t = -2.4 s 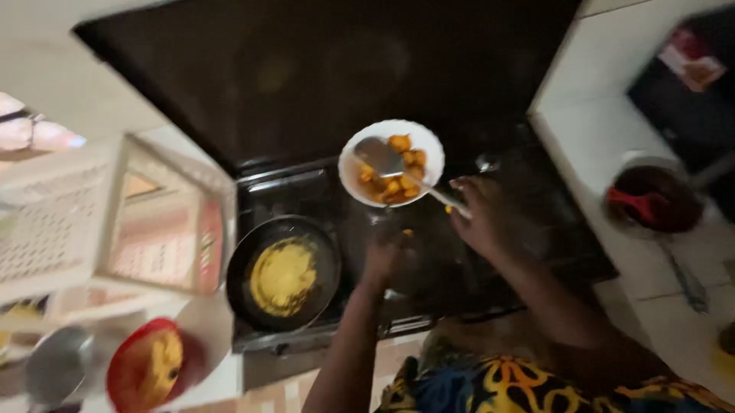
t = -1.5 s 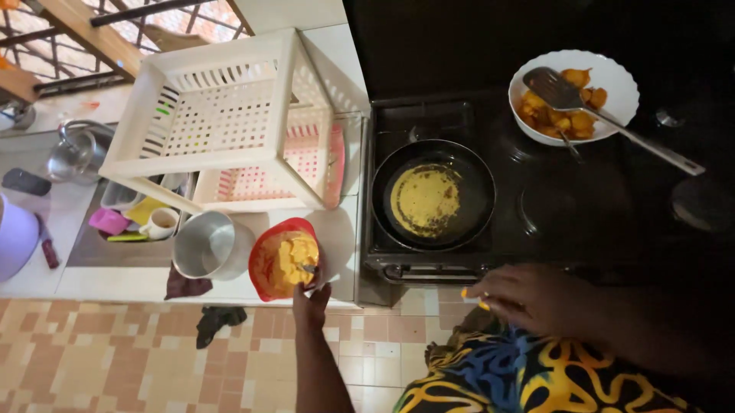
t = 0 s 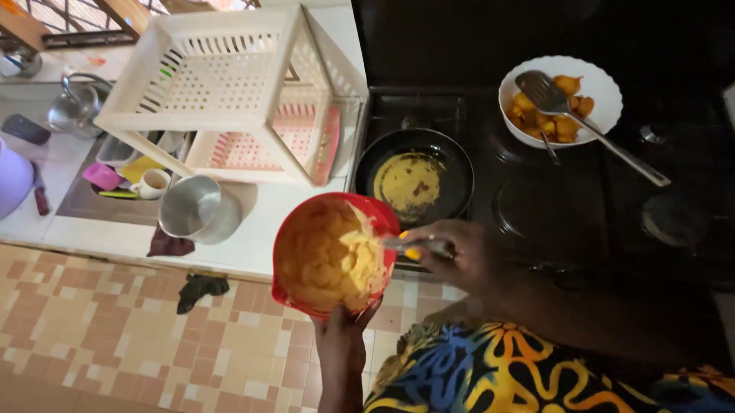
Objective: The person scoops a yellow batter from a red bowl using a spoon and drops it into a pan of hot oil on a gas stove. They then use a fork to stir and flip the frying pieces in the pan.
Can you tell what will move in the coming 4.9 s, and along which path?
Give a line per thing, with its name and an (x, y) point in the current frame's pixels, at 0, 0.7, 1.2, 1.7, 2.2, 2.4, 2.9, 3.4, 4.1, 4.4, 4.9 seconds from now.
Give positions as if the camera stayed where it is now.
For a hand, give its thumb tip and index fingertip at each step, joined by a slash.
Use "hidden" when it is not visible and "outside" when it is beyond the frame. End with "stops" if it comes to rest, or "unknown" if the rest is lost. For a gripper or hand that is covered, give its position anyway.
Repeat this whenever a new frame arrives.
red mixing bowl of batter: (334, 255) (373, 250) (370, 246) (361, 246) (354, 247) (349, 249) (348, 253) (343, 252) (344, 250) (343, 251) (338, 251)
dark-handled fork: (402, 244) (423, 234) (423, 243) (421, 235) (410, 244) (405, 247) (410, 256) (409, 244) (414, 226) (443, 197) (437, 206)
left hand: (375, 301)/(355, 303) (374, 305)/(329, 281) (373, 298)/(321, 279) (366, 298)/(321, 279) (360, 298)/(312, 285) (358, 301)/(311, 285) (356, 303)/(308, 289) (357, 304)/(302, 293) (355, 299)/(308, 289) (353, 299)/(309, 288) (350, 300)/(303, 293)
right hand: (419, 251)/(405, 238) (436, 222)/(444, 235) (437, 232)/(442, 241) (451, 216)/(448, 222) (427, 225)/(423, 235) (416, 245)/(412, 239) (421, 263)/(415, 256) (420, 234)/(422, 236) (447, 205)/(439, 212) (481, 179)/(468, 189) (459, 210)/(453, 205)

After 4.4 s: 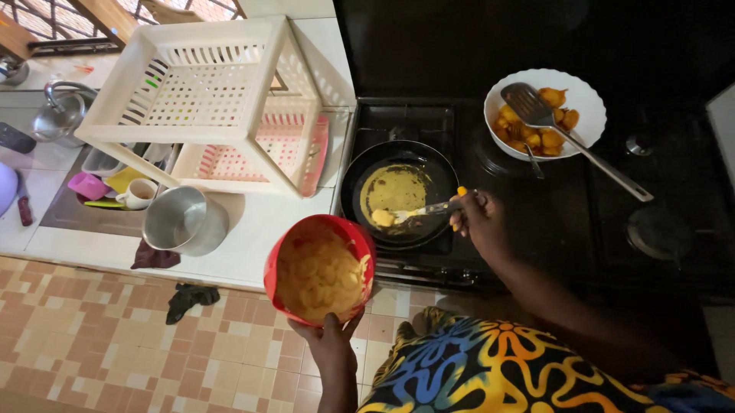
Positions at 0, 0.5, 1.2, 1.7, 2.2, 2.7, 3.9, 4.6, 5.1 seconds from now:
red mixing bowl of batter: (319, 271) (314, 272) (332, 264) (331, 266) (329, 266) (329, 266) (334, 265) stops
dark-handled fork: (428, 210) (421, 220) (388, 255) (398, 256) (407, 239) (451, 213) (399, 254) (397, 258) (405, 255)
left hand: (332, 319)/(288, 306) (329, 319)/(282, 311) (343, 315)/(297, 303) (343, 315)/(293, 304) (341, 315)/(296, 298) (340, 315)/(297, 298) (343, 314)/(302, 294) stops
right hand: (465, 194)/(452, 203) (442, 225)/(437, 220) (389, 248)/(388, 239) (422, 238)/(419, 242) (443, 224)/(432, 231) (467, 213)/(461, 207) (409, 249)/(406, 247) (412, 265)/(408, 253) (426, 253)/(423, 245)

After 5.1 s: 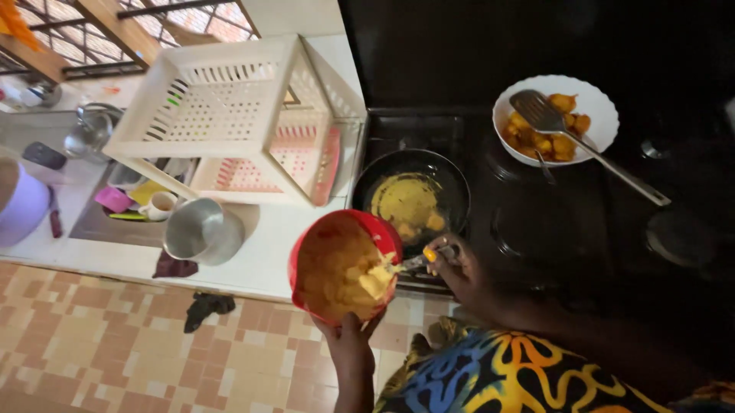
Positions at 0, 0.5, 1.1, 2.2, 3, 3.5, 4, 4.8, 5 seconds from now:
red mixing bowl of batter: (346, 268) (351, 271) (345, 273) (338, 282) (332, 285) (348, 272) stops
dark-handled fork: (415, 262) (406, 261) (413, 256) (417, 209) (413, 204) (394, 260) (414, 258) (432, 218) (465, 195)
left hand: (353, 318)/(310, 299) (358, 322)/(316, 300) (356, 325)/(312, 301) (348, 328)/(309, 319) (344, 333)/(311, 318) (357, 324)/(321, 299) stops
right hand: (435, 259)/(433, 252) (415, 239)/(412, 240) (438, 242)/(436, 248) (438, 201)/(434, 197) (456, 191)/(452, 199) (396, 263)/(398, 263) (435, 242)/(434, 248) (472, 204)/(458, 208) (499, 181)/(489, 185)

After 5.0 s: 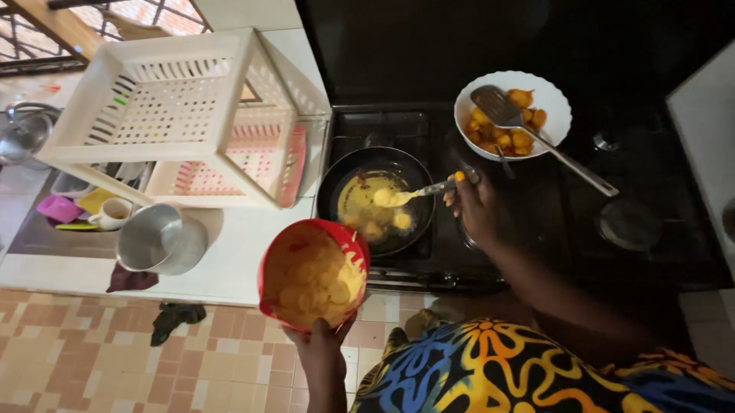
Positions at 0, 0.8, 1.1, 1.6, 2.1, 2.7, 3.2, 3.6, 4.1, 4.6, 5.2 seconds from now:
red mixing bowl of batter: (312, 275) (308, 283) (308, 281) (311, 276) (310, 276) (315, 278) (313, 278) (309, 282) (295, 294) (291, 298) (301, 285)
dark-handled fork: (431, 190) (418, 191) (418, 181) (380, 235) (375, 251) (367, 266) (378, 259) (383, 223) (363, 190) (350, 204) (362, 199)
left hand: (324, 324)/(284, 306) (319, 330)/(283, 312) (319, 329)/(281, 312) (321, 326)/(283, 306) (320, 327)/(282, 306) (324, 328)/(285, 306) (323, 331)/(283, 308) (320, 331)/(288, 314) (308, 339)/(279, 330) (305, 345)/(271, 336) (312, 337)/(278, 318)
right hand: (462, 176)/(453, 180) (415, 198)/(413, 189) (429, 179)/(425, 177) (395, 225)/(393, 221) (397, 236)/(394, 233) (374, 263)/(376, 260) (399, 236)/(395, 243) (413, 201)/(408, 209) (376, 183)/(374, 181) (360, 213)/(351, 202) (410, 175)/(402, 182)

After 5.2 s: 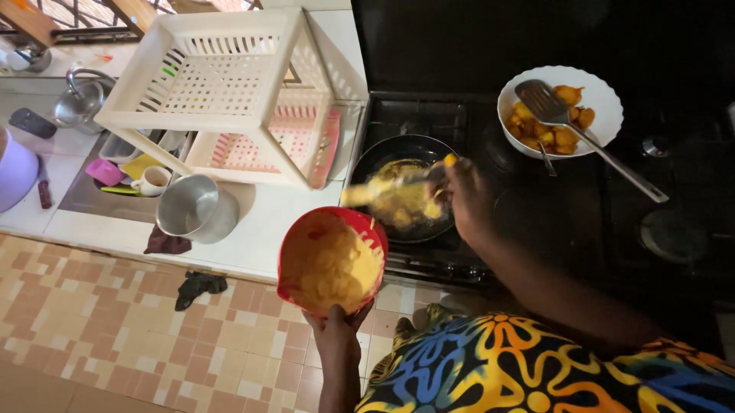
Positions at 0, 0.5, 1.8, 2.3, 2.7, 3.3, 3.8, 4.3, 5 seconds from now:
red mixing bowl of batter: (332, 262) (351, 255) (352, 258) (342, 253) (336, 255) (333, 258) (328, 255) (335, 255) (328, 259)
dark-handled fork: (400, 184) (382, 224) (391, 231) (393, 239) (390, 248) (389, 248) (397, 243) (409, 206) (431, 173)
left hand: (340, 312)/(307, 292) (354, 304)/(321, 278) (354, 301)/(317, 282) (351, 302)/(309, 279) (345, 304)/(304, 282) (345, 305)/(294, 299) (340, 303)/(290, 296) (344, 304)/(307, 287) (337, 304)/(303, 288)
right hand: (451, 163)/(441, 170) (388, 231)/(384, 219) (411, 217)/(405, 222) (398, 224)/(400, 228) (402, 256)/(395, 243) (399, 244)/(402, 244) (418, 230)/(413, 228) (443, 189)/(436, 193) (437, 170)/(435, 168)

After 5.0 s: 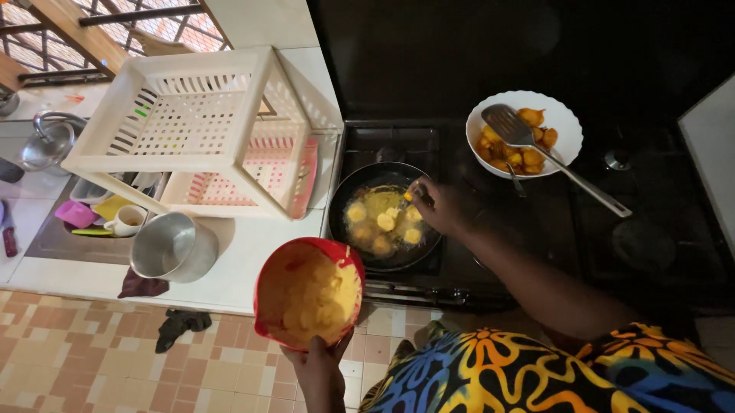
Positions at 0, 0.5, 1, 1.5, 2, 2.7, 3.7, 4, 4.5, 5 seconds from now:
red mixing bowl of batter: (309, 294) (308, 295) (315, 290) (321, 289) (319, 295) (328, 294) (319, 303) (318, 302) (322, 295) (323, 287)
dark-handled fork: (408, 198) (406, 208) (389, 251) (376, 284) (386, 280) (420, 190) (422, 190) (423, 191) (415, 205) (375, 272)
left hand: (321, 341)/(285, 326) (322, 342)/(286, 328) (325, 340)/(285, 324) (329, 339)/(285, 322) (329, 347)/(285, 326) (334, 345)/(303, 320) (329, 352)/(296, 330) (329, 353)/(294, 329) (328, 346)/(299, 322) (332, 337)/(286, 321)
right hand: (413, 195)/(412, 193) (407, 215)/(403, 198) (407, 229)/(405, 231) (386, 273)/(387, 279) (410, 262)/(401, 269) (457, 178)/(445, 183) (434, 199)/(426, 190) (433, 201)/(428, 192) (461, 185)/(441, 199) (387, 270)/(386, 267)

